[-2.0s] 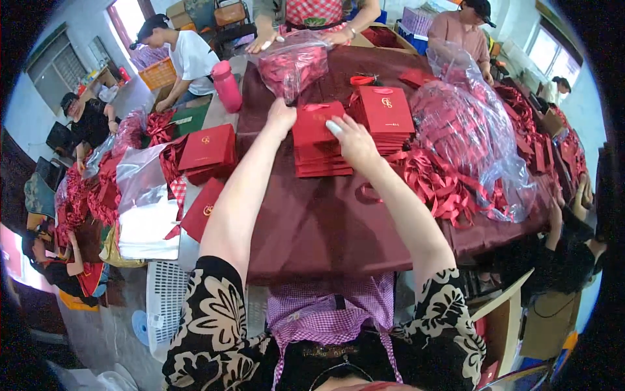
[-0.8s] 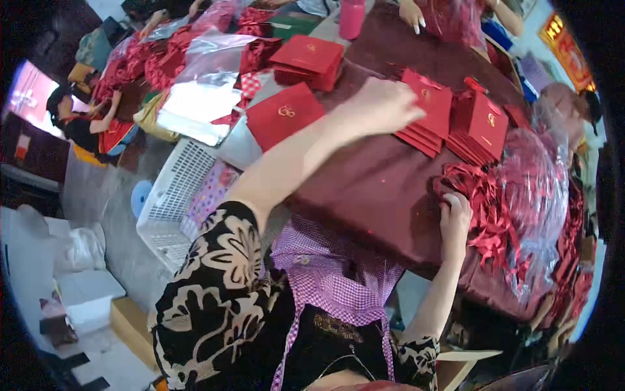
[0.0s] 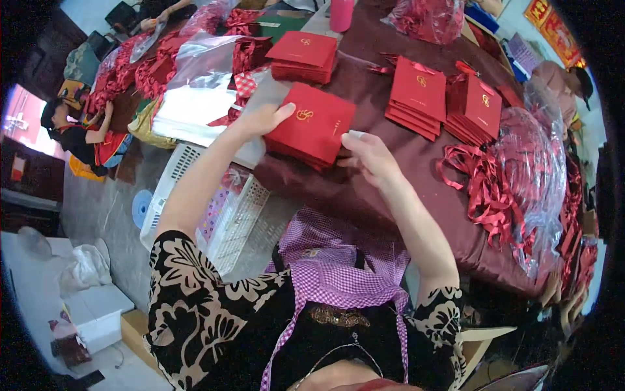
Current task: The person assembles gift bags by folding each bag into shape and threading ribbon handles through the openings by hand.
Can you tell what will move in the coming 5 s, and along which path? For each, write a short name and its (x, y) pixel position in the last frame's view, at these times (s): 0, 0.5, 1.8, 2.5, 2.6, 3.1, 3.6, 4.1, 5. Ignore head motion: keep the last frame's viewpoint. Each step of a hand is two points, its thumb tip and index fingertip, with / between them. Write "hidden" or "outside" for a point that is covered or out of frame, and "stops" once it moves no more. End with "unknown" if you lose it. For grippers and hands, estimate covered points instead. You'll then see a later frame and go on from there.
stack of flat red paper bags: (310, 123) (337, 120) (333, 118) (320, 118) stops
small stack of flat red paper bags: hidden hidden (430, 171) (427, 194) (417, 190) (409, 174) (415, 178) (413, 184) (413, 184)
red gift bag with gold logo: hidden hidden hidden hidden hidden (387, 167) (390, 170) (398, 170) (407, 178)
red satin ribbon handle: hidden hidden hidden hidden hidden (450, 179) (447, 174) (436, 179) (447, 167)
left hand: (294, 104)/(293, 108) (311, 114)/(307, 122) (356, 157)/(363, 127) (380, 149)/(389, 121) (378, 156)/(381, 140) (366, 142)/(361, 126) (377, 147)/(370, 133) (390, 151)/(389, 144) (402, 158)/(409, 148)
right hand: (343, 133)/(334, 132) (358, 129)/(369, 113) (441, 172)/(441, 154) (413, 163)/(401, 141) (404, 148)/(395, 135) (462, 190)/(458, 181) (414, 182)/(419, 178) (435, 190)/(447, 176) (454, 181)/(454, 169)

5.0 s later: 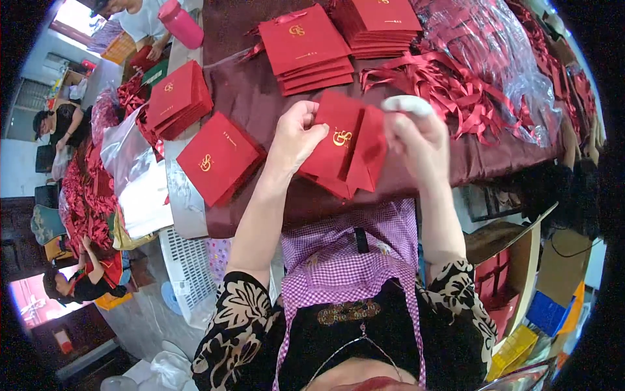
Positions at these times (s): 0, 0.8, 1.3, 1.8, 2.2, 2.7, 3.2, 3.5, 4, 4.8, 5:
red gift bag with gold logo: (347, 142) (345, 147) (344, 150) (348, 159) (357, 152) (359, 146) (364, 150) (358, 163) (346, 160) (352, 155) (334, 145)
red satin ribbon handle: (376, 109) (406, 111) (405, 116) (405, 112) (408, 109) (408, 105) (388, 136) (384, 142) (364, 119) (351, 113) (352, 100)
left hand: (327, 126)/(327, 110) (330, 127)/(332, 108) (329, 128)/(328, 108) (335, 131)/(336, 111) (331, 120)/(335, 106) (331, 119)/(334, 110) (330, 120)/(332, 114) (325, 116)/(328, 115) (292, 100)/(300, 101) (323, 134)/(315, 128) (307, 128)/(300, 127)
right hand: (394, 120)/(385, 106) (352, 119)/(353, 111) (350, 121)/(351, 114) (349, 121)/(354, 121) (350, 119)/(353, 112) (353, 117)/(354, 111) (347, 103)/(338, 97) (351, 112)/(347, 108) (362, 108)/(357, 105) (357, 96)/(351, 91) (397, 87)/(393, 75)

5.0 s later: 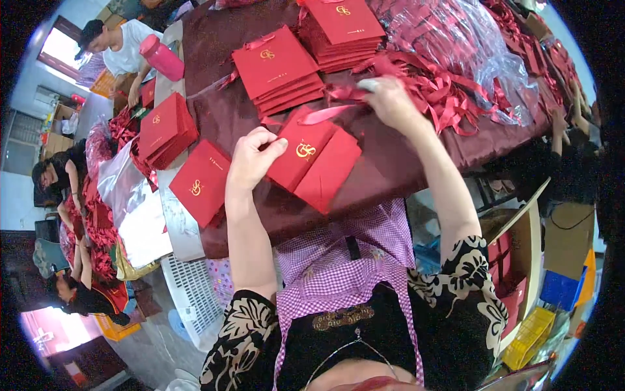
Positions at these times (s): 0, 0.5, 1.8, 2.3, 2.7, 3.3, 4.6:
red gift bag with gold logo: (312, 158) (307, 156) (327, 140) (323, 136) (325, 137) (329, 131) (345, 156)
red satin ribbon handle: (327, 113) (325, 110) (323, 103) (323, 108) (323, 108) (322, 115) (331, 150)
left hand: (285, 145)/(279, 145) (276, 142)/(274, 145) (291, 140)/(294, 136) (295, 143)/(305, 136) (297, 148)/(306, 138) (303, 149)/(307, 140) (308, 148)/(313, 140)
right hand: (368, 94)/(364, 83) (362, 97)/(359, 90) (353, 133)/(346, 118) (320, 150)/(318, 142) (318, 150)/(317, 143) (321, 151)/(327, 150) (318, 128)/(309, 123)

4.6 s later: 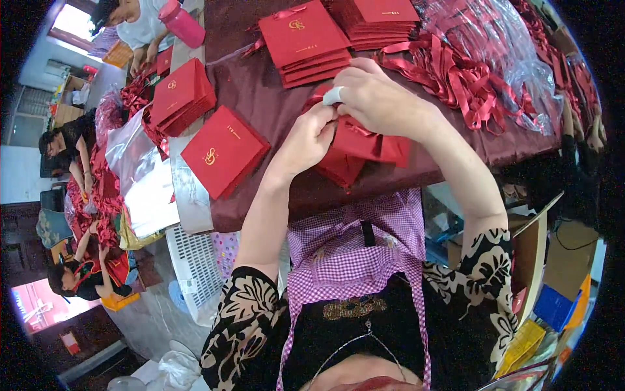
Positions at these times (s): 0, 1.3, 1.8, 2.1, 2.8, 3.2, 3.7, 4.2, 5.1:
red gift bag with gold logo: (371, 137) (371, 143) (331, 126) (322, 88) (332, 108) (339, 128) (342, 133) (352, 144) (346, 136)
red satin ribbon handle: (357, 129) (329, 92) (300, 76) (294, 70) hidden hidden hidden hidden hidden
red satin ribbon handle: hidden hidden hidden hidden (402, 48) (402, 85) (404, 88) (397, 90) (386, 78)
left hand: (332, 125)/(338, 117) (337, 120)/(342, 107) (288, 96)/(296, 86) (282, 93)/(288, 86) (300, 103)/(298, 92) (313, 112)/(315, 97) (320, 113)/(320, 96) (328, 112)/(324, 88) (318, 106)/(316, 95)
right hand: (346, 105)/(337, 98) (343, 95)/(350, 96) (353, 155)/(329, 104) (353, 120)/(343, 80) (378, 58)/(380, 58) (342, 98)/(340, 87) (338, 101)/(337, 93) (344, 99)/(341, 93) (346, 94)/(345, 85)

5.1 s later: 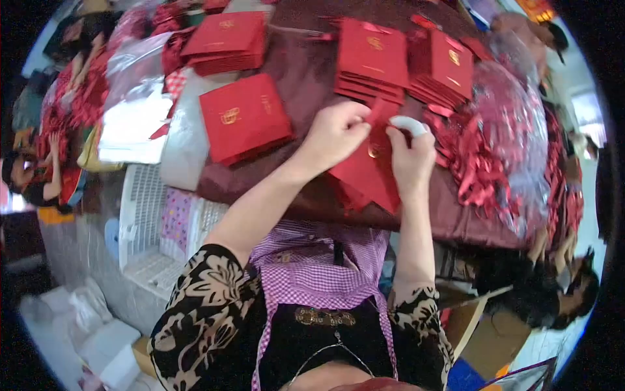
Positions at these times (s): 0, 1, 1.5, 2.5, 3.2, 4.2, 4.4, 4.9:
red gift bag with gold logo: (374, 164) (375, 174) (387, 174) (374, 192) (379, 187) (366, 156) (378, 152) (377, 155)
red satin ribbon handle: (435, 137) (438, 154) (403, 145) (388, 145) (385, 142) (405, 122) (424, 124) (407, 124)
left hand: (365, 126)/(367, 115) (378, 138)/(383, 125) (375, 137)/(382, 130) (361, 120)/(363, 124) (366, 164)/(364, 149) (350, 122)/(343, 116) (350, 121)/(344, 118) (348, 130)/(353, 123)
right hand: (393, 130)/(397, 122) (393, 135)/(395, 131) (399, 134)/(401, 125) (408, 155)/(406, 148) (403, 147)/(401, 141) (452, 133)/(449, 127) (478, 155)/(470, 136) (408, 163)/(406, 151)

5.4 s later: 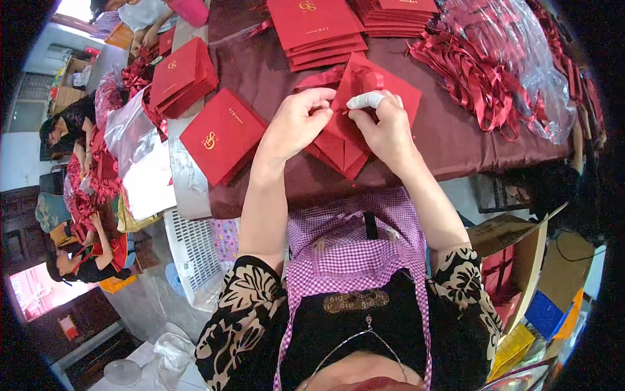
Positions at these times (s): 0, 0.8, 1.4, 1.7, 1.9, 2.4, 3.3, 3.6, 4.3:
red gift bag with gold logo: (376, 103) (379, 101) (382, 96) (384, 94) (385, 93) (390, 93) (388, 118) (394, 141) (404, 147)
red satin ribbon handle: (365, 78) (369, 79) (369, 80) (371, 80) (371, 79) (375, 77) (361, 108) (375, 124) (364, 89)
left hand: (329, 112)/(335, 97) (332, 110)/(335, 98) (336, 109)/(338, 98) (339, 108)/(342, 97) (338, 106)/(340, 93) (338, 112)/(346, 98) (348, 112)/(352, 106) (349, 116)/(354, 112) (314, 81)/(315, 76)
right hand: (353, 115)/(354, 104) (354, 118)/(353, 113) (355, 118)/(356, 114) (357, 112)/(357, 109) (359, 111)/(358, 105) (361, 113)/(360, 102) (369, 102)/(356, 95) (377, 115)/(376, 112) (404, 107)/(401, 103)

